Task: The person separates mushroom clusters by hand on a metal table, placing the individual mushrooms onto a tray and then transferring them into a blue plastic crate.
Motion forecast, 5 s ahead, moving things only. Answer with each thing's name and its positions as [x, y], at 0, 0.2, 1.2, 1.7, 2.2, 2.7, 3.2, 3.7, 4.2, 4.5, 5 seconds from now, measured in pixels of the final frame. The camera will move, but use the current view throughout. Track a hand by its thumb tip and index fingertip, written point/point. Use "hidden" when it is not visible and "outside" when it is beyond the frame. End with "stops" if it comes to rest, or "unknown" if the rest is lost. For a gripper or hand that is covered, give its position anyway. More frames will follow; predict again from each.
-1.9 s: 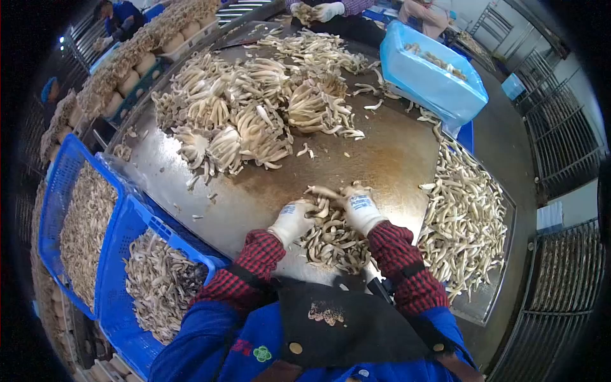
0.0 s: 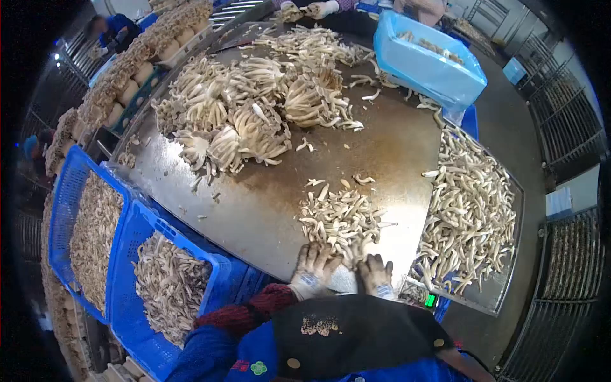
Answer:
small pile of loose mushrooms: [341, 220] [342, 217] [345, 216] [343, 224] [347, 226] [350, 225] [353, 228] [334, 224] [150, 323] hidden hidden
small mushroom scraps: hidden hidden hidden hidden hidden hidden hidden hidden [332, 233] [332, 233] [337, 208]
left hand: [337, 288]/[336, 254] [345, 256]/[339, 226] [380, 254]/[377, 242] [290, 216]/[273, 199] [322, 193]/[315, 175] [314, 217]/[308, 196] [354, 253]/[345, 225] [335, 235]/[322, 217] [130, 333]/[123, 326] [237, 338]/[219, 317] [347, 252]/[336, 214]
right hand: [361, 283]/[366, 258] [365, 264]/[366, 250] [387, 239]/[380, 236] [426, 190]/[418, 184] [383, 263]/[375, 255] [410, 191]/[409, 172] [369, 238]/[366, 220] [354, 222]/[338, 209] [146, 315]/[131, 295] [265, 297]/[272, 265] [340, 235]/[351, 197]

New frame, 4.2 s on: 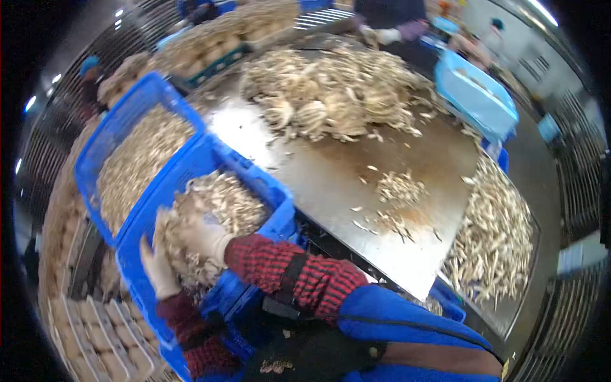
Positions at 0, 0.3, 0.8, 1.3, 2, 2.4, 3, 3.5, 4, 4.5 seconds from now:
small mushroom scraps: [399, 193] [399, 193] [401, 181] [393, 178] [398, 195] [350, 153] hidden hidden hidden hidden
large mushroom cluster: [347, 117] [347, 117] [347, 117] [347, 117] [347, 117] [347, 117] [347, 117] [344, 111] [360, 121] [395, 159]
left hand: [151, 245]/[145, 238] [300, 261]/[292, 231] [401, 224]/[398, 188] [384, 138]/[374, 124] [398, 200]/[400, 181] [341, 140]/[341, 132] [129, 140]/[120, 139] [338, 89]/[328, 87] [357, 112]/[352, 98] [366, 171]/[368, 147]
right hand: [189, 225]/[183, 199] [329, 237]/[348, 204] [396, 208]/[410, 179] [394, 146]/[398, 132] [404, 186]/[400, 182] [354, 142]/[344, 134] [292, 136]/[291, 121] [359, 140]/[371, 137] [387, 125]/[372, 124] [402, 199]/[420, 176]

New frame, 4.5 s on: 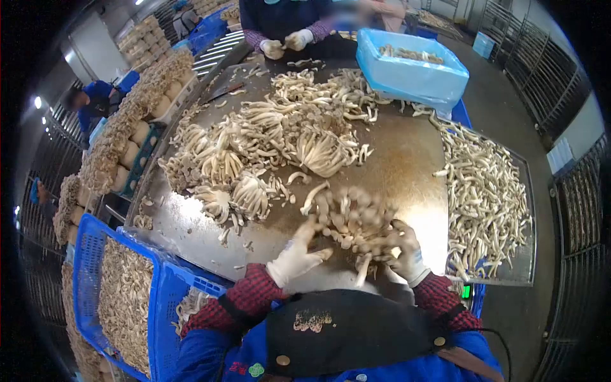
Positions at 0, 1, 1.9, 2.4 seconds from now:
large mushroom cluster: [355, 224] [351, 253] [350, 242] [350, 242]
brown-capped mushroom clump: hidden [313, 209] [288, 195] [288, 195]
handful of long white mushrooms: hidden hidden [350, 192] [316, 184]
left hand: [329, 255]/[320, 222] [303, 200]/[299, 198] [351, 188]/[360, 194] [320, 185]/[321, 179]
right hand: [380, 258]/[389, 227] [364, 274]/[355, 256] [390, 202]/[385, 193] [401, 222]/[398, 217]

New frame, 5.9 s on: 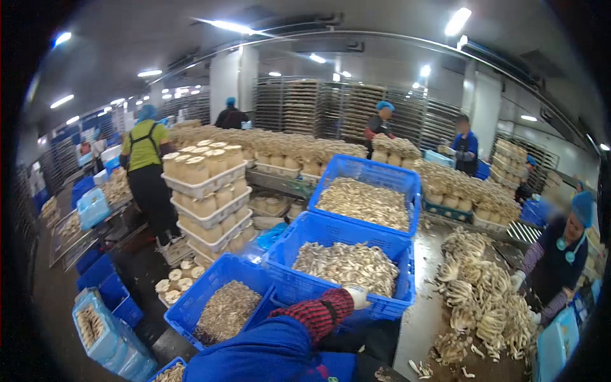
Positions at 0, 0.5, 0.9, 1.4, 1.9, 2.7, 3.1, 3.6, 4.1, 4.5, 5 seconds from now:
large mushroom cluster: [450, 349] [450, 349] [450, 349] [454, 354] [498, 323] [494, 337] [496, 348] [478, 343] [496, 342] [491, 334] [486, 334]
left hand: [370, 303]/[361, 295] [363, 302]/[359, 296] [410, 319]/[420, 302] [442, 353]/[453, 336] [492, 321]/[495, 322] [488, 338]/[490, 333] [492, 338]/[498, 343] [471, 330]/[478, 337] [489, 336]/[493, 339] [483, 326]/[487, 331] [484, 327]/[486, 331]
right hand: outside/[457, 381] [454, 379]/[465, 377] [456, 375]/[464, 373] [449, 367]/[454, 364] [504, 336]/[505, 333] [492, 353]/[497, 354] [482, 378]/[486, 378] outside [482, 370]/[493, 363] [487, 355]/[495, 350] [473, 363]/[482, 360]

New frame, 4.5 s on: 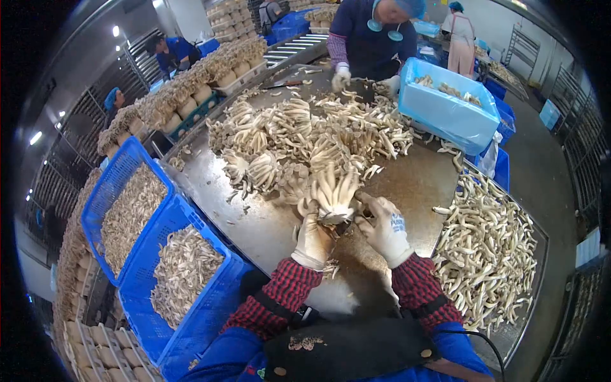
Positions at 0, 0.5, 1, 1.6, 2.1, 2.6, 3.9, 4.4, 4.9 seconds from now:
large mushroom cluster: [333, 193] [329, 194] [324, 189] [335, 199] [336, 200] [327, 190] [346, 198] stops
left hand: [311, 201]/[326, 192] [314, 199]/[326, 191] [312, 202]/[323, 189] [336, 215]/[327, 194] [332, 214]/[322, 192] [330, 210]/[319, 190] [327, 204]/[331, 193] [349, 225]/[336, 202] [351, 223]/[333, 198]
right hand: [358, 219]/[362, 204] [356, 230]/[361, 215] [357, 225]/[358, 220] [362, 214]/[363, 205] [368, 211]/[366, 207] [368, 215]/[372, 205] [358, 223]/[362, 210] [360, 216]/[368, 208] [358, 214]/[367, 205]

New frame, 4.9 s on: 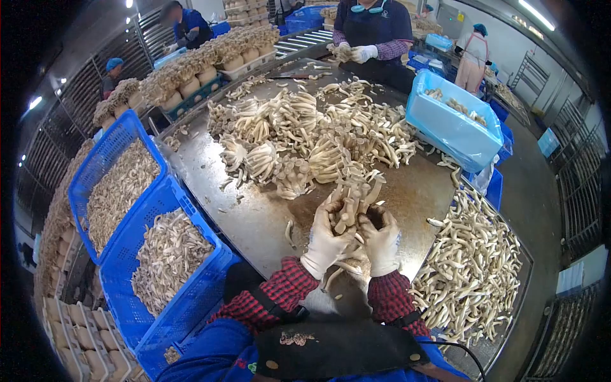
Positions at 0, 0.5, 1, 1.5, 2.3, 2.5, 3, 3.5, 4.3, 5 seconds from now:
large mushroom cluster: [353, 202] [353, 198] [343, 198] [343, 202] [351, 206] [353, 207] [341, 200] [328, 195] [310, 194] [318, 192]
left hand: [353, 227]/[337, 199] [351, 225]/[338, 202] [342, 218]/[332, 200] [343, 220]/[335, 203] [353, 230]/[341, 205] [353, 230]/[345, 206] [354, 225]/[331, 193] [338, 214]/[322, 190] [321, 210]/[320, 201] [291, 199]/[307, 184]
right hand: [360, 218]/[370, 209] [360, 220]/[368, 209] [366, 226]/[375, 219] [362, 223]/[378, 214] [366, 225]/[361, 216] [366, 224]/[362, 215] [356, 238]/[356, 221] [354, 231]/[345, 226] [339, 247]/[336, 233] [257, 197]/[264, 145]

